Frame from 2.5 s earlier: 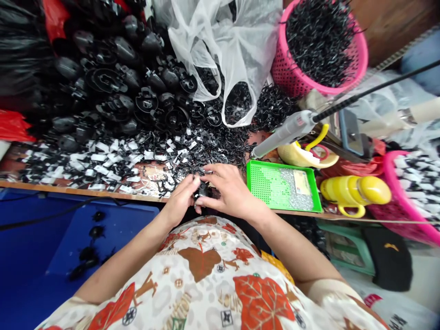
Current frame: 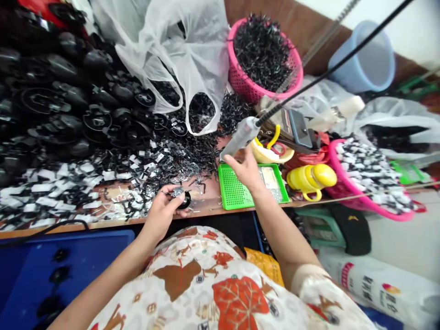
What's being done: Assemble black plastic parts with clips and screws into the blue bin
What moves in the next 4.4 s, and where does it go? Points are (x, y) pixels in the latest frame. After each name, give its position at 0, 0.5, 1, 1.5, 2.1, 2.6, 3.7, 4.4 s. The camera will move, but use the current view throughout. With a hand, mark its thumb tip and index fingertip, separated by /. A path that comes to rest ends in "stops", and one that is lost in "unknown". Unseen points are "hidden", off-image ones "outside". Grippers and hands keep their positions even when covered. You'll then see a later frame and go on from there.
round black plastic shell assembly: (182, 198) (184, 199) (218, 201) (217, 199) (218, 199) (217, 200) (223, 206) (222, 207)
grey electric screwdriver: (240, 138) (254, 150) (293, 176) (284, 179) (293, 183) (285, 176) (283, 174) (310, 180)
left hand: (188, 195)/(180, 189) (187, 194)/(179, 189) (225, 198)/(213, 193) (223, 197)/(211, 191) (224, 197)/(212, 191) (225, 194)/(213, 192) (225, 190)/(218, 195) (224, 191)/(218, 197)
right hand: (225, 156)/(231, 140) (225, 165)/(234, 152) (258, 180)/(261, 172) (255, 180)/(258, 177) (250, 186)/(247, 177) (242, 181)/(241, 171) (255, 175)/(257, 173) (267, 177)/(265, 169)

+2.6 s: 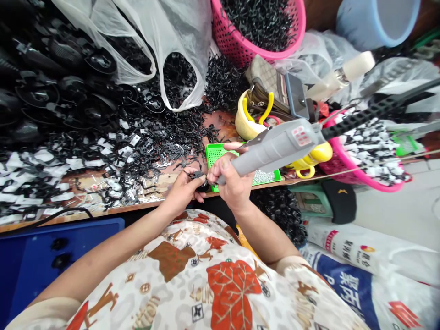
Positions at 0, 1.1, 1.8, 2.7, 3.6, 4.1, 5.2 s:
round black plastic shell assembly: (201, 182) (207, 189) (207, 190) (207, 193) (205, 184) (204, 184) (87, 253)
grey electric screwdriver: (272, 149) (272, 149) (300, 152) (278, 146) (276, 150) (285, 150) (229, 133)
left hand: (210, 176)/(199, 175) (210, 171)/(204, 178) (209, 173)/(204, 179) (209, 177)/(206, 181) (219, 190)/(206, 179) (218, 190)/(206, 179) (98, 262)/(102, 247)
right hand: (222, 159)/(222, 148) (242, 152)/(245, 151) (253, 153)/(252, 144) (234, 156)/(235, 149) (246, 153)/(250, 151) (237, 155)/(235, 143) (194, 145)/(204, 135)

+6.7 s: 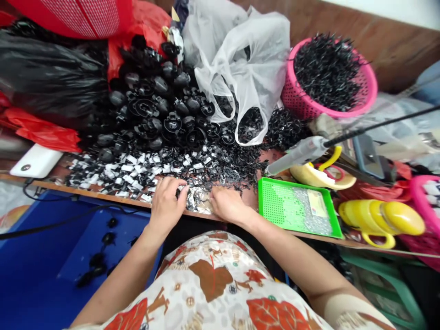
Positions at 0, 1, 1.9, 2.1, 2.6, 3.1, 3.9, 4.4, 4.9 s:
small black and white clip: hidden (221, 197) (216, 189) (221, 191) (223, 193) (226, 198) (225, 195) (223, 202) (232, 182)
left hand: (186, 186)/(187, 184) (210, 198)/(222, 194) (219, 194)/(214, 193) (223, 197)/(216, 190) (224, 199)/(219, 195) (230, 204)/(224, 194) (223, 200)/(223, 191) (227, 206)/(230, 199) (206, 152)/(205, 145)
right hand: (213, 198)/(213, 198) (231, 202)/(227, 199) (230, 189)/(227, 189) (225, 193)/(226, 194) (229, 194)/(228, 195) (230, 196)/(227, 196) (230, 193)/(230, 197) (228, 200)/(225, 202) (231, 188)/(235, 179)

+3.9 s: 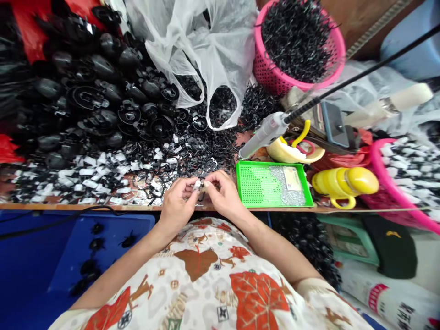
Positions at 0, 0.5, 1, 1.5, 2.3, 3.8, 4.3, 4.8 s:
round black plastic shell assembly: hidden hidden (162, 136) (196, 177) (185, 214) (182, 204) (164, 210) (175, 216)
small black and white clip: (199, 184) (197, 192) (204, 171) (204, 181) (187, 204) (178, 197) (162, 204) (173, 210)
left hand: (198, 190)/(197, 181) (202, 195)/(205, 188) (172, 142)/(169, 134) (199, 178)/(199, 165) (190, 208)/(188, 203) (186, 200)/(182, 194) (169, 207)/(165, 201) (181, 214)/(177, 207)
right hand: (204, 182)/(205, 185) (201, 189)/(199, 192) (203, 177)/(206, 167) (201, 191)/(206, 178) (195, 207)/(192, 195) (180, 210)/(179, 196) (183, 182)/(181, 179) (154, 167)/(151, 168)

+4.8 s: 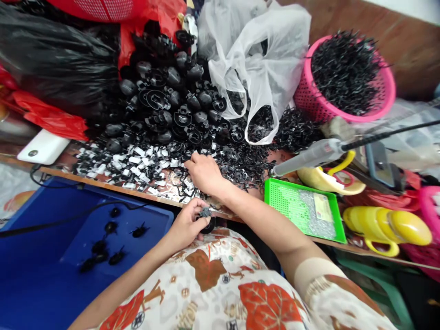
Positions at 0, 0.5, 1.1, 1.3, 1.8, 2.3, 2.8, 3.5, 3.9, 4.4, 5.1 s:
round black plastic shell assembly: (206, 220) (198, 209) (220, 206) (225, 208) (224, 214) (207, 209) (214, 199) (215, 204) (215, 204) (207, 200) (208, 199)
small black and white clip: (205, 213) (196, 202) (219, 199) (223, 202) (222, 206) (206, 207) (213, 197) hidden hidden hidden hidden
thin black plastic leg piece: hidden hidden (227, 198) (226, 191) (221, 198) (196, 194) (201, 187) hidden hidden hidden hidden
thin black plastic leg piece: hidden hidden hidden hidden hidden (222, 187) (226, 194) (220, 198) (217, 197) hidden hidden
left hand: (213, 218)/(207, 211) (203, 203)/(197, 199) (226, 204)/(221, 196) (231, 207)/(226, 199) (229, 210)/(223, 204) (206, 198)/(207, 196) (211, 188)/(211, 187) (216, 189)/(213, 191) (215, 189)/(214, 191) (206, 185)/(207, 189) (205, 184)/(207, 188)
right hand: (192, 168)/(188, 168) (187, 155)/(185, 156) (228, 196)/(228, 198) (235, 188)/(235, 191) (229, 200)/(235, 210) (224, 190)/(220, 188) (228, 195)/(227, 194) (223, 201)/(222, 206) (222, 201)/(220, 205) (223, 198)/(216, 195) (229, 154)/(223, 148)

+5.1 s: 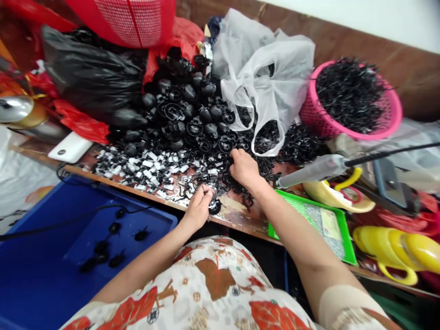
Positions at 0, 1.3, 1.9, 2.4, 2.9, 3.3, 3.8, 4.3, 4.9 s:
round black plastic shell assembly: (214, 205) (214, 206) (217, 208) (218, 209) (223, 210) (222, 209) (224, 207) (224, 211) (224, 232)
left hand: (212, 191)/(213, 194) (217, 191)/(213, 195) (222, 193)/(219, 196) (213, 183)/(221, 198) (219, 192)/(224, 201) (228, 211)/(225, 201) (228, 215)/(227, 195) (228, 221)/(233, 202) (228, 234)/(231, 230)
right hand: (236, 164)/(230, 157) (233, 203)/(229, 199) (235, 202)/(236, 203) (231, 209)/(235, 196) (221, 219)/(220, 197) (236, 203)/(231, 195) (238, 207)/(236, 208) (228, 214)/(229, 213) (232, 233)/(230, 231)

